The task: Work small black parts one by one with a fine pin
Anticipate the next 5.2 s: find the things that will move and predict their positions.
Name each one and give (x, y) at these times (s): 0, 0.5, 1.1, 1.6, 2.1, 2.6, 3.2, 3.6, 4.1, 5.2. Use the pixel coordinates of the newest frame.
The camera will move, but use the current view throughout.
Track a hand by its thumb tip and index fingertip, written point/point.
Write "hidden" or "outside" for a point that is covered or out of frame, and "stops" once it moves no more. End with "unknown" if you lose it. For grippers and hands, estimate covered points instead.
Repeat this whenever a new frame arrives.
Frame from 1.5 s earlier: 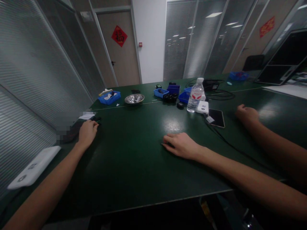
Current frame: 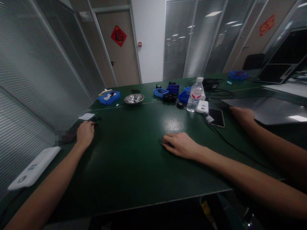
small black part: (94, 124) (95, 123) (95, 124) (95, 123) (95, 123) (128, 131) (153, 150) stops
fine metal pin: (162, 144) (162, 144) (162, 144) (162, 144) (162, 144) (161, 145) (159, 148) (159, 150) stops
left hand: (94, 126)/(95, 124) (94, 125)/(96, 124) (94, 125)/(96, 125) (95, 125)/(95, 124) (94, 125)/(95, 124) (125, 133)/(129, 131) (153, 153)/(156, 150) stops
right hand: (166, 146)/(166, 144) (166, 146)/(166, 144) (166, 146)/(166, 144) (166, 146)/(167, 144) (166, 146)/(167, 144) (164, 147)/(164, 144) (165, 151)/(164, 149) (165, 153)/(165, 152) (165, 152)/(165, 152) (161, 153)/(162, 152)

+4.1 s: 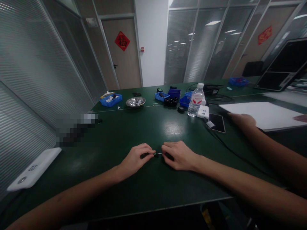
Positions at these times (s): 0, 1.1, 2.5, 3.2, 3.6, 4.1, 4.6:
small black part: (154, 155) (154, 155) (155, 154) (155, 153) (155, 157) (167, 165) (131, 140)
fine metal pin: (160, 153) (158, 154) (159, 154) (160, 148) (162, 144) stops
left hand: (153, 156)/(158, 155) (154, 157)/(158, 154) (152, 156)/(158, 153) (154, 159)/(159, 148) (154, 161)/(159, 157) (169, 175)/(171, 169) (129, 144)/(132, 139)
right hand: (166, 156)/(166, 156) (162, 157)/(163, 157) (163, 157)/(165, 157) (163, 150)/(165, 151) (165, 146)/(167, 148) stops

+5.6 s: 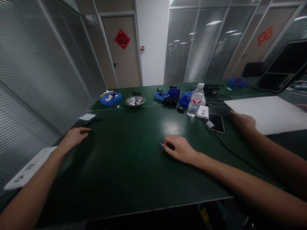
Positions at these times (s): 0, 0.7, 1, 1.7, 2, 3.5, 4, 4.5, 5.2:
small black part: (90, 132) (90, 132) (90, 132) (89, 132) (89, 132) (88, 135) (98, 135) (104, 136) (148, 149)
fine metal pin: (161, 144) (161, 144) (160, 144) (161, 145) (161, 144) hidden (119, 203) (162, 138) (156, 148)
left hand: (88, 133)/(90, 130) (88, 132)/(90, 130) (87, 132)/(90, 131) (87, 133)/(90, 132) (88, 133)/(89, 132) (201, 176)/(198, 174) (108, 132)/(110, 129) (104, 138)/(104, 137) (152, 153)/(153, 150)

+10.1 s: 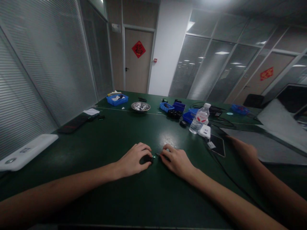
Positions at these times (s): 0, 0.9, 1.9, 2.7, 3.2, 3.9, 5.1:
small black part: (150, 159) (125, 138) (87, 124) (89, 123) (90, 123) (90, 126) hidden
left hand: (151, 165)/(153, 159) (121, 142)/(126, 138) (86, 126)/(86, 126) unknown

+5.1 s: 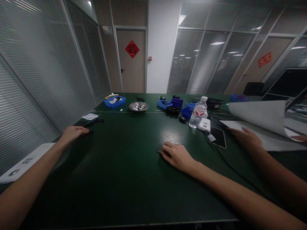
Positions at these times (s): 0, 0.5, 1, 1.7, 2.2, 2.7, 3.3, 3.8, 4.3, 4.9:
small black part: hidden (90, 131) (90, 130) (93, 129) (93, 130) (94, 131) (93, 130) (94, 129) (98, 128) (149, 158)

